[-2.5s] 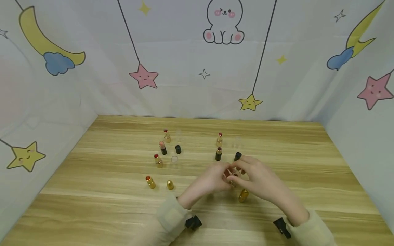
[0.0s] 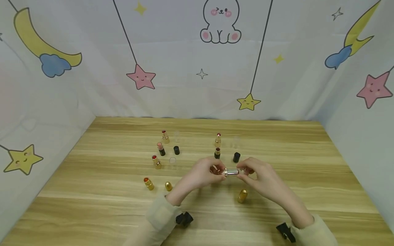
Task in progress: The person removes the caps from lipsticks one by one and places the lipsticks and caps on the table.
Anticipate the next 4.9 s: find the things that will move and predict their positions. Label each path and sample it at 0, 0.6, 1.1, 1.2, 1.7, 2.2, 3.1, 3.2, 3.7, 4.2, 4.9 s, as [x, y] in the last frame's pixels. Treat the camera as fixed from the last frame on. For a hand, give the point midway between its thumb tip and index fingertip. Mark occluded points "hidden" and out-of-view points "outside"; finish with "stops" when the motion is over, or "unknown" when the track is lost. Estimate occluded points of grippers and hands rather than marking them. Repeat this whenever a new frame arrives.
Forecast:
red lipstick with shiny metal tube: [226, 172] [225, 171] [224, 170] [223, 170] [223, 168] [224, 168] [222, 168] [222, 168] [222, 167] [219, 165] [218, 169]
clear lipstick cap: [238, 172] [237, 170] [235, 168] [235, 168] [236, 167] [236, 167] [240, 166] [240, 165] [248, 162] [250, 163] [249, 168]
left hand: [221, 175] [220, 173] [219, 172] [219, 171] [218, 171] [218, 171] [216, 171] [216, 171] [216, 169] [215, 168] [216, 172]
right hand: [232, 172] [231, 169] [230, 168] [230, 167] [231, 167] [231, 167] [235, 165] [235, 165] [247, 161] [248, 162] [244, 166]

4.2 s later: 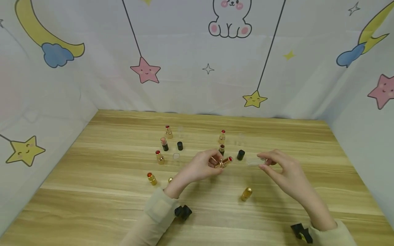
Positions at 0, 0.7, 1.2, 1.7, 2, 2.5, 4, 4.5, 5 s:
clear lipstick cap: [256, 162] [254, 167] [249, 168] [246, 169] stops
left hand: [219, 166] [220, 170] [218, 172] [217, 173] [217, 172] [217, 172] [214, 167] [219, 180] [232, 194]
right hand: [254, 161] [249, 165] [242, 166] [240, 167] [239, 167] [238, 169] [243, 164] [243, 176] [241, 186]

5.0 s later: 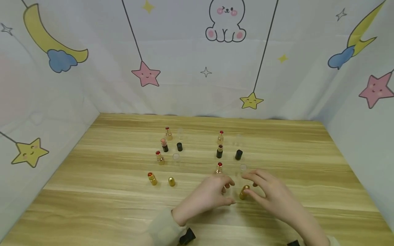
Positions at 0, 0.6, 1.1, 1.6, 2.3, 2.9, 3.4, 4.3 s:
gold bullet-shaped lipstick: [243, 196] [242, 194] [242, 194] [242, 193] [241, 192] [239, 190] [238, 191] [231, 187]
left hand: [230, 192] [239, 193] [239, 193] [241, 194] [238, 194] [237, 192] [234, 193] [227, 190]
right hand: [238, 184] [238, 187] [237, 188] [237, 188] [241, 187] [246, 187] [244, 188] [244, 183]

